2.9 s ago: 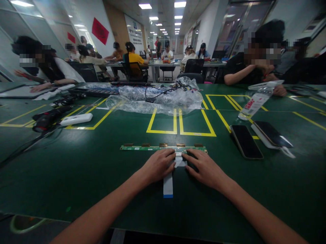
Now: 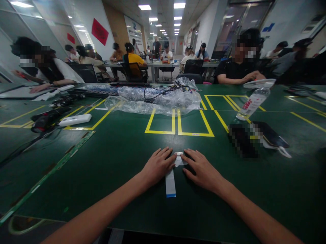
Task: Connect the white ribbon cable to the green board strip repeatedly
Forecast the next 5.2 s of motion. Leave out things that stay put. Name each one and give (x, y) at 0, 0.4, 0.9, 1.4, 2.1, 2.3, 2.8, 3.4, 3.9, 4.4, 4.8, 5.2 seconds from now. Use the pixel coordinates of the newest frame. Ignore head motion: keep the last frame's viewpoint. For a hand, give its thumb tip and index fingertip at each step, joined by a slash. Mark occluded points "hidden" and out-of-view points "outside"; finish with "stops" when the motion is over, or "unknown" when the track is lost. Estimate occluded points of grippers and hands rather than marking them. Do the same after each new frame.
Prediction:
long green circuit board strip: (60, 163) (60, 163) (60, 163) (60, 163) (60, 163) (60, 163) (59, 164) (100, 162) (159, 150) stops
left hand: (173, 164)/(178, 155) (173, 165)/(176, 155) (172, 164)/(176, 155) (171, 164)/(176, 155) (171, 164)/(176, 155) (167, 161)/(170, 150) (97, 152)/(89, 148) (121, 168)/(120, 155) (174, 169)/(175, 152) (173, 169)/(176, 158) (172, 167)/(175, 158) (171, 166)/(175, 156)

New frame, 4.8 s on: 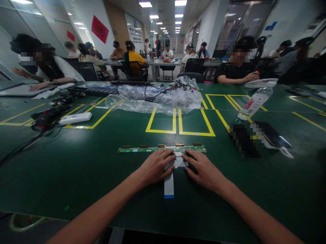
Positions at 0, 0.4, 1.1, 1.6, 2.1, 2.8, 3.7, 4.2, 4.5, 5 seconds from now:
white ribbon cable with blue tip: (170, 174) (168, 174) (168, 174) (168, 174) (168, 175) (119, 166) (89, 164) (105, 165) (153, 171) (172, 171)
long green circuit board strip: (162, 149) (162, 150) (160, 150) (160, 150) (158, 152) (100, 160) (67, 161) stops
left hand: (174, 167)/(177, 157) (172, 165)/(176, 156) (173, 166)/(176, 155) (173, 165)/(176, 155) (172, 162)/(176, 155) (121, 159)/(123, 149) (91, 158)/(88, 149) (107, 160)/(109, 150) (155, 165)/(164, 154) (175, 165)/(182, 154)
right hand: (187, 168)/(182, 155) (186, 169)/(180, 156) (184, 168)/(180, 155) (184, 167)/(180, 154) (185, 170)/(179, 157) (188, 169)/(181, 159) (187, 170)/(179, 162) (187, 168)/(180, 160) (187, 167)/(182, 154) (186, 169)/(184, 152)

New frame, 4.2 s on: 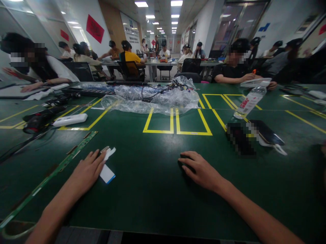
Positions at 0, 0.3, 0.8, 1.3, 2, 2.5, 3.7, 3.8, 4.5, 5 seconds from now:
white ribbon cable with blue tip: (102, 167) (151, 172) (169, 170) (168, 170) (168, 170) (168, 170) (168, 169) (167, 169) (170, 173) (169, 174)
long green circuit board strip: (62, 164) (62, 164) (62, 164) (62, 164) (62, 164) (62, 164) hidden hidden (159, 150) (161, 149)
left hand: (103, 161)/(106, 151) (152, 165)/(161, 154) (173, 164)/(179, 154) (173, 165)/(177, 153) stops
right hand: (184, 167)/(178, 160) (184, 167)/(179, 154) (183, 168)/(181, 152) (184, 168)/(180, 153) stops

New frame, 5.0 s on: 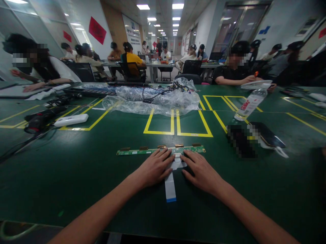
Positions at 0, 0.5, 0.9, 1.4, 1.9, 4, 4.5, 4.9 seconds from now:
white ribbon cable with blue tip: (169, 176) (169, 177) (169, 177) (170, 177) (169, 175) (82, 169) (82, 168) (85, 167)
long green circuit board strip: (161, 151) (161, 151) (161, 152) (161, 152) (161, 152) (64, 164) stops
left hand: (172, 170)/(176, 156) (171, 171)/(176, 157) (173, 172)/(176, 157) (173, 173)/(176, 156) (174, 172)/(176, 155) (79, 165)/(76, 158) (81, 162)/(77, 157) (86, 162)/(82, 154)

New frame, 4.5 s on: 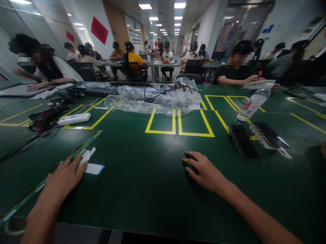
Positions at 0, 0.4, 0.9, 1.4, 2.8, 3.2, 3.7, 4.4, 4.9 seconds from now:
white ribbon cable with blue tip: (85, 166) (88, 165) (144, 172) (171, 177) stops
long green circuit board strip: (66, 162) (67, 161) (67, 161) (67, 161) hidden (134, 157) (162, 152) stops
left hand: (84, 160)/(80, 155) (89, 160)/(84, 152) (146, 166)/(149, 153) (173, 172)/(178, 157) unknown

